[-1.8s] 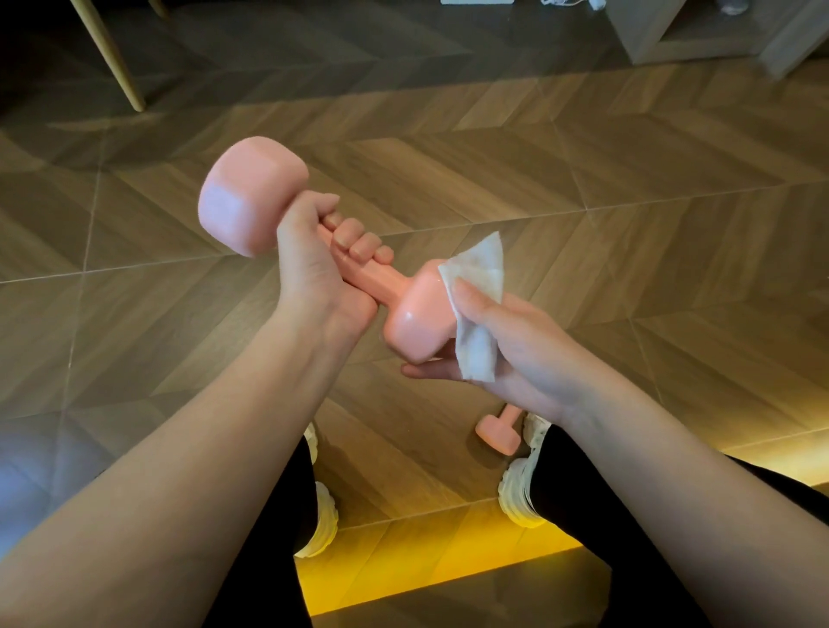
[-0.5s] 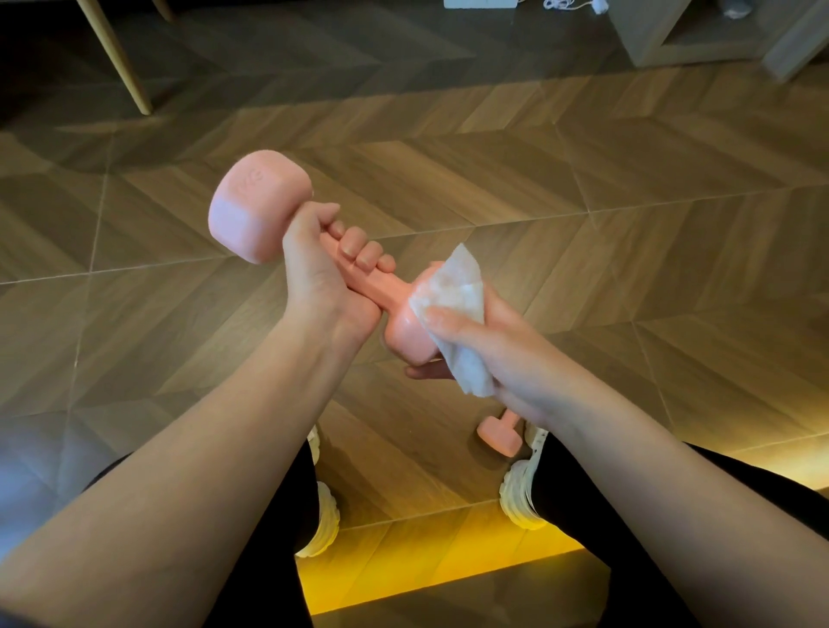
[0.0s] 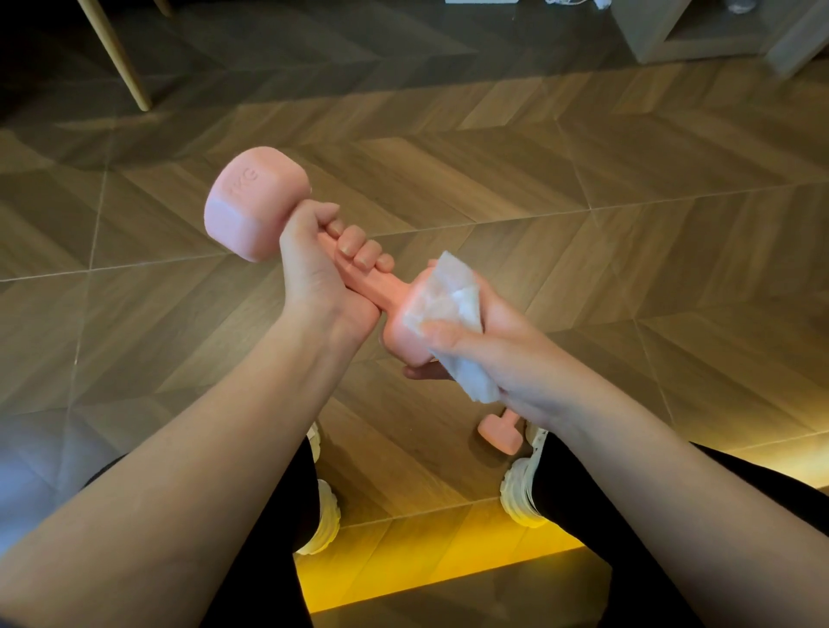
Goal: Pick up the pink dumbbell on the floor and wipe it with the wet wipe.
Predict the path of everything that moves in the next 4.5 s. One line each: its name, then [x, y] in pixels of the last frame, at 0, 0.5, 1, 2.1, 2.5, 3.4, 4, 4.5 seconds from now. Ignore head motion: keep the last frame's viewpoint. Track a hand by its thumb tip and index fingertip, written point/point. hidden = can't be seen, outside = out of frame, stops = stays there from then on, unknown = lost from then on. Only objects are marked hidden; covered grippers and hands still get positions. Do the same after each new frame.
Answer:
pink dumbbell: [348, 264] [346, 258] [365, 266] [360, 272] [359, 275] [351, 267] stops
white wet wipe: [451, 322] [468, 320] [456, 317] [475, 305] [440, 323] [434, 325] [455, 309] [454, 310]
left hand: [343, 211]/[332, 235] [343, 207]/[331, 230] [366, 217]/[353, 241] [357, 214]/[344, 237] [357, 219]/[345, 242] [348, 213]/[336, 233] [350, 209]/[337, 234] [352, 207]/[338, 229]
right hand: [414, 334]/[419, 272] [434, 314]/[427, 260] [420, 292]/[414, 302] [442, 278]/[422, 293] [405, 330]/[414, 290] [406, 343]/[418, 272] [421, 301]/[417, 282] [425, 287]/[423, 264]

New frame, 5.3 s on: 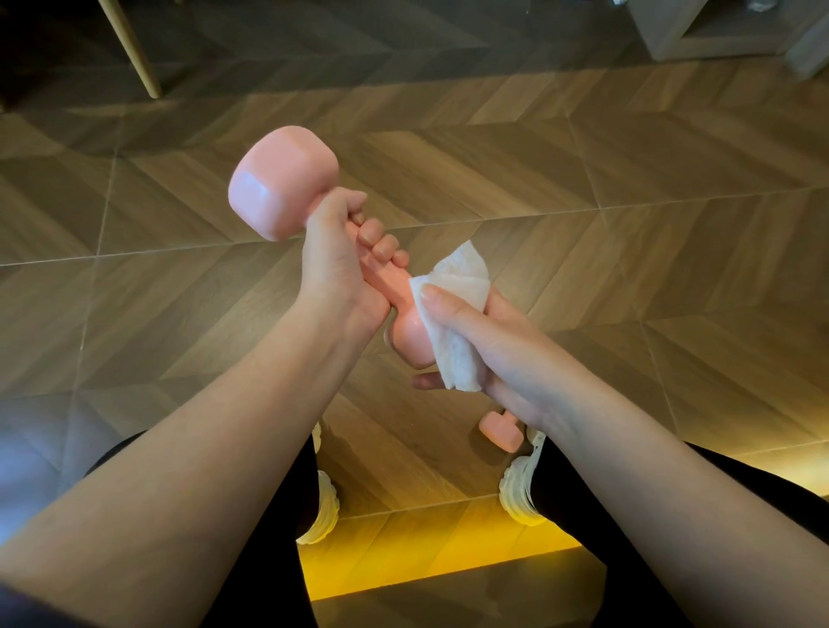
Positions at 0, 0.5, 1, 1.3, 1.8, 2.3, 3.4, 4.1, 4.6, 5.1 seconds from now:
pink dumbbell: [368, 259] [360, 253] [375, 263] [375, 262] [358, 251] [351, 249] [362, 256] [373, 263] [366, 260] [360, 256]
white wet wipe: [452, 312] [474, 303] [463, 311] [462, 312] [463, 307] [458, 306] [451, 317] [456, 318] [444, 321] [456, 312]
left hand: [369, 201]/[352, 224] [363, 200]/[348, 221] [378, 209]/[362, 230] [379, 209]/[365, 228] [361, 198]/[346, 219] [351, 199]/[334, 219] [365, 200]/[354, 223] [379, 208]/[364, 230] [370, 206]/[356, 227] [364, 202]/[350, 222]
right hand: [417, 293]/[415, 286] [438, 280]/[424, 294] [427, 289]/[409, 317] [424, 291]/[418, 292] [436, 283]/[421, 277] [437, 280]/[423, 264] [422, 288]/[422, 275] [412, 314]/[425, 281] [405, 330]/[430, 270] [424, 293]/[424, 273]

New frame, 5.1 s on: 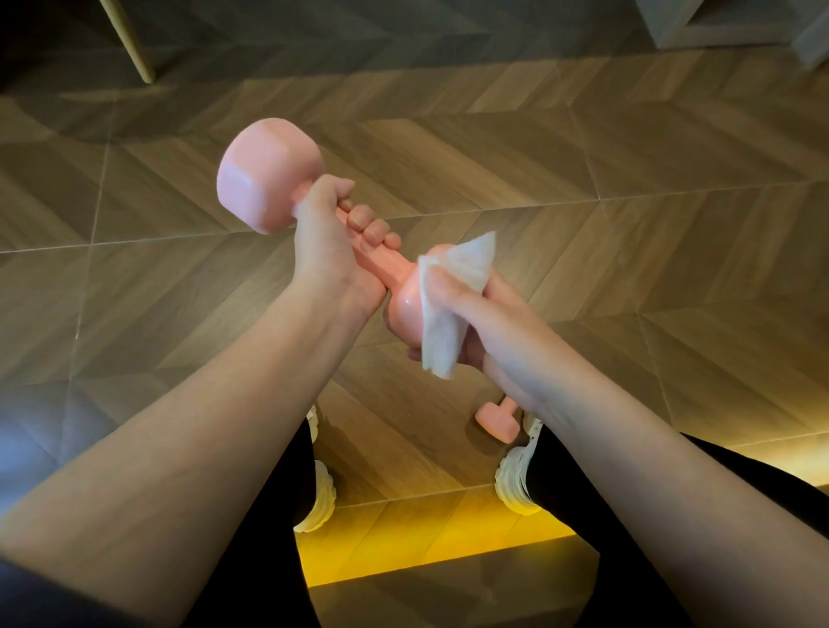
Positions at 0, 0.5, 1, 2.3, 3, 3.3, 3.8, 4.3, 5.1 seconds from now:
pink dumbbell: [355, 243] [342, 235] [347, 227] [353, 237] [337, 229] [352, 229] [351, 229] [355, 233] [364, 237]
white wet wipe: [452, 300] [454, 295] [453, 305] [462, 300] [446, 318] [458, 297] [452, 301] [449, 315] [470, 297]
left hand: [359, 188]/[344, 209] [342, 181]/[326, 203] [354, 170]/[337, 196] [361, 185]/[345, 202] [343, 179]/[326, 197] [361, 175]/[343, 198] [356, 174]/[341, 196] [361, 176]/[346, 198] [371, 182]/[351, 205]
right hand: [419, 281]/[420, 261] [433, 280]/[421, 240] [435, 267]/[411, 261] [437, 265]/[426, 244] [412, 313]/[417, 232] [429, 264]/[419, 257] [419, 284]/[432, 238] [418, 298]/[428, 232] [439, 254]/[425, 265]

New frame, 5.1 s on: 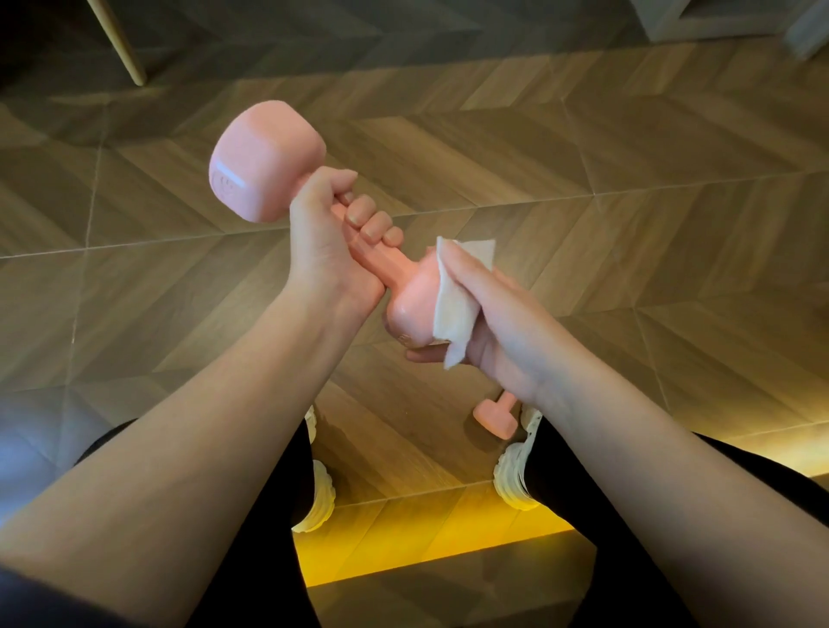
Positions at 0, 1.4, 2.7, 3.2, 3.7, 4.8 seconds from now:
pink dumbbell: [354, 236] [369, 239] [362, 248] [371, 246] [377, 247] [361, 253]
white wet wipe: [460, 294] [441, 316] [444, 327] [438, 321] [439, 323] [429, 329]
left hand: [359, 181]/[339, 204] [380, 180]/[362, 205] [396, 203]/[368, 221] [405, 194]/[387, 216] [409, 191]/[387, 213] [394, 195]/[379, 213]
right hand: [428, 252]/[416, 263] [427, 262]/[429, 264] [398, 380]/[405, 313] [395, 373]/[398, 321] [401, 371]/[418, 320] [394, 372]/[399, 318]

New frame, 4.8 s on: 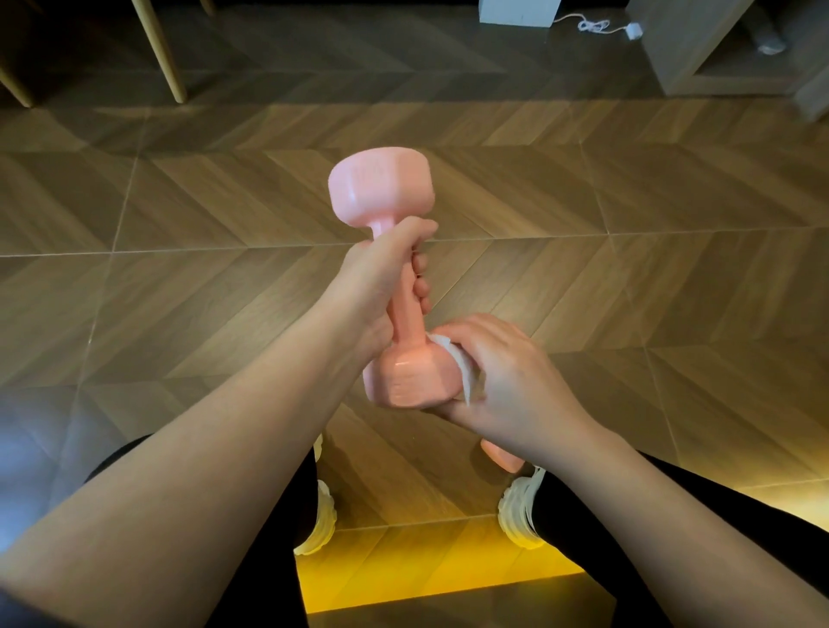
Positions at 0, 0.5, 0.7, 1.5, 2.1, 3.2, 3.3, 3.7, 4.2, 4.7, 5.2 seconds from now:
pink dumbbell: [399, 282] [414, 274] [408, 276] [402, 273] [401, 263] [406, 267] [405, 264] [414, 274] [426, 261] [431, 268] [430, 255]
white wet wipe: [459, 360] [471, 356] [466, 355] [466, 343] [461, 352] [454, 349] [461, 348] [458, 335] [464, 344] [465, 326] [475, 310]
left hand: [435, 230]/[420, 246] [450, 230]/[438, 242] [445, 230]/[430, 241] [433, 224]/[421, 239] [431, 206]/[410, 220] [437, 215]/[416, 228] [438, 214]/[417, 227] [454, 228]/[428, 238] [451, 202]/[449, 220] [461, 213]/[450, 231] [453, 190]/[444, 210]
right hand: [422, 400]/[430, 346] [431, 390]/[452, 341] [423, 388]/[446, 339] [416, 390]/[440, 329] [414, 378]/[435, 319] [416, 392]/[443, 329] [415, 389]/[441, 328] [418, 398]/[429, 333] [421, 374]/[449, 325] [418, 387]/[435, 338] [424, 375]/[447, 311]

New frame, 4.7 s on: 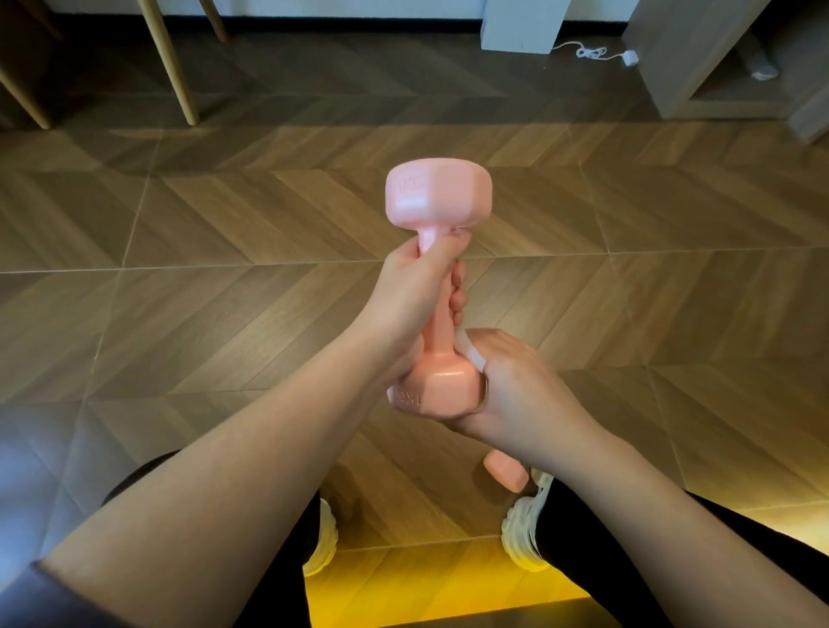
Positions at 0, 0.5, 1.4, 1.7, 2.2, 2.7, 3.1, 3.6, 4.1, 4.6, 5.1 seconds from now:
pink dumbbell: [437, 293] [435, 280] [432, 288] [433, 282] [433, 280] [431, 286] [441, 286] [434, 296] [418, 325] [416, 335] [426, 345]
white wet wipe: [469, 348] [479, 333] [464, 342] [471, 351] [473, 341] [470, 342] [475, 339] [464, 346] [510, 323] [506, 290] [513, 270]
left hand: [465, 240]/[455, 257] [457, 219]/[449, 237] [462, 235]/[450, 247] [456, 226]/[457, 240] [451, 222]/[454, 229] [448, 235]/[450, 248] [457, 235]/[468, 251] [468, 239]/[458, 253] [484, 244]/[458, 286] [491, 291]/[455, 322] [502, 315]/[453, 344]
right hand: [423, 409]/[440, 360] [429, 398]/[452, 335] [416, 405]/[441, 362] [426, 388]/[462, 341] [427, 385]/[461, 336] [431, 389]/[460, 338] [433, 388]/[470, 353] [431, 408]/[438, 364] [517, 323]/[513, 333] [528, 316]/[508, 271] [536, 295]/[493, 262]

